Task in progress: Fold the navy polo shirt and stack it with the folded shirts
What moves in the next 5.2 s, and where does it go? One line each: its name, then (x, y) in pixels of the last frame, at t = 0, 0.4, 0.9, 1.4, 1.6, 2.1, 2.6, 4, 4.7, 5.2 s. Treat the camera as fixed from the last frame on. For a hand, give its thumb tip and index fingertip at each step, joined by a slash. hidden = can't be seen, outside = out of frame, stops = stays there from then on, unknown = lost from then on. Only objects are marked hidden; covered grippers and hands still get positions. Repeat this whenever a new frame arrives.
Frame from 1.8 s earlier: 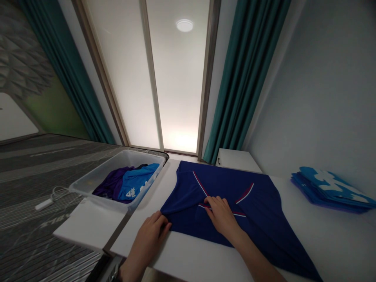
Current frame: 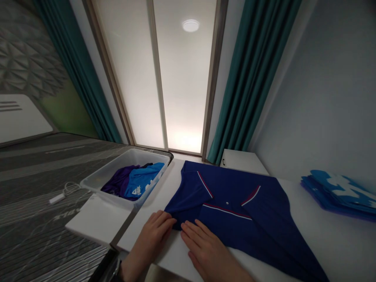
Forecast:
left hand: (170, 223)/(176, 222) (165, 223)/(171, 225) (163, 219)/(166, 224) (162, 220)/(163, 224) (160, 218)/(163, 220) (163, 217)/(165, 219) (163, 219)/(163, 224) (167, 218)/(167, 221) (168, 220)/(169, 219) (165, 223)/(167, 221)
right hand: (191, 254)/(179, 235) (189, 254)/(180, 241) (193, 253)/(181, 242) (193, 231)/(186, 222) stops

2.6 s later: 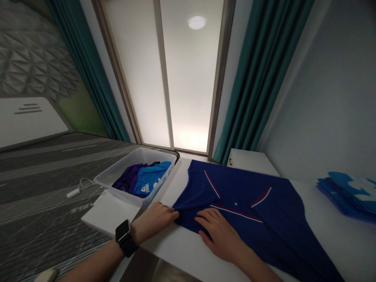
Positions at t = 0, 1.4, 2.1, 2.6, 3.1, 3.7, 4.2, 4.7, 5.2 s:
left hand: (171, 217)/(171, 221) (175, 216)/(175, 218) (175, 218)/(177, 217) (173, 221)/(175, 219) (168, 221)/(171, 221) (164, 220)/(170, 220) (170, 223)/(169, 223) (173, 216)/(171, 220) (173, 212)/(176, 211)

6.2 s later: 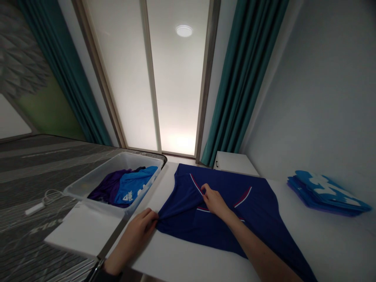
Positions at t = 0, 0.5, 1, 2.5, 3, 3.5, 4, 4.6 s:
navy polo shirt: (226, 208) (226, 207) (225, 206) (223, 202) stops
left hand: (155, 220)/(158, 223) (155, 222)/(159, 223) (173, 178)/(178, 176) (172, 176)/(174, 177) (177, 177)/(177, 177) (174, 177)/(175, 177) (175, 177)/(175, 177) (178, 180)/(179, 171)
right hand: (205, 195)/(201, 191) (206, 197)/(201, 194) (206, 197)/(200, 198) (189, 173)/(189, 176) (187, 176)/(188, 177) (189, 175)/(186, 170) (190, 175)/(187, 171) (194, 171)/(190, 169)

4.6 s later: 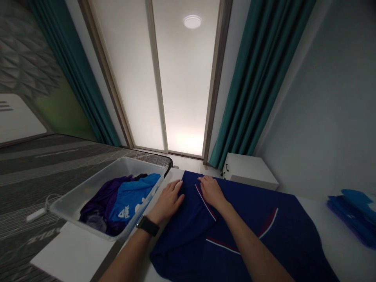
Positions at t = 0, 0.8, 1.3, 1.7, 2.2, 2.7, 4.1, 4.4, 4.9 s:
navy polo shirt: (240, 230) (243, 235) (268, 275) stops
left hand: (183, 195)/(184, 182) (186, 211)/(187, 195) (209, 234)/(210, 209) (210, 241)/(213, 214) (210, 248)/(213, 218) (210, 266)/(212, 231) (206, 200)/(204, 186) (202, 197)/(200, 184) (207, 201)/(204, 189)
right hand: (202, 183)/(197, 180) (193, 199)/(191, 186) (262, 242)/(261, 219) (265, 250)/(265, 224) unknown

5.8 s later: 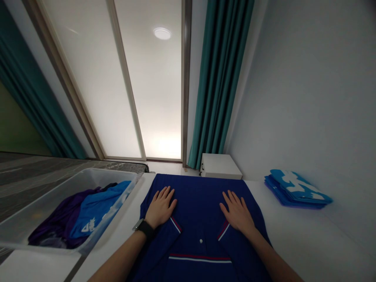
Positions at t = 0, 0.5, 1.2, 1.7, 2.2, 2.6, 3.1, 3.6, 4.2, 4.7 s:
navy polo shirt: (201, 236) (201, 236) (201, 236) (200, 232) (200, 231) (200, 231) (200, 229) (198, 234) (195, 233) (191, 228)

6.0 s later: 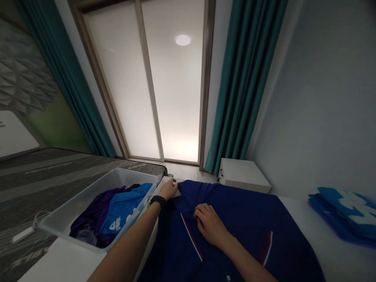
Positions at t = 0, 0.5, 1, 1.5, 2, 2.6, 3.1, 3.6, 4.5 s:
left hand: (177, 184)/(177, 183) (182, 183)/(181, 182) (180, 184)/(179, 182) (194, 191)/(196, 186) (198, 208)/(201, 204) (200, 207)/(202, 208) stops
right hand: (201, 218)/(196, 220) (201, 218)/(195, 220) (201, 218)/(195, 220) (211, 205)/(206, 204) (213, 203)/(208, 201) (280, 203)/(277, 200) (284, 200)/(282, 201) (257, 222)/(255, 226) (252, 196)/(250, 198)

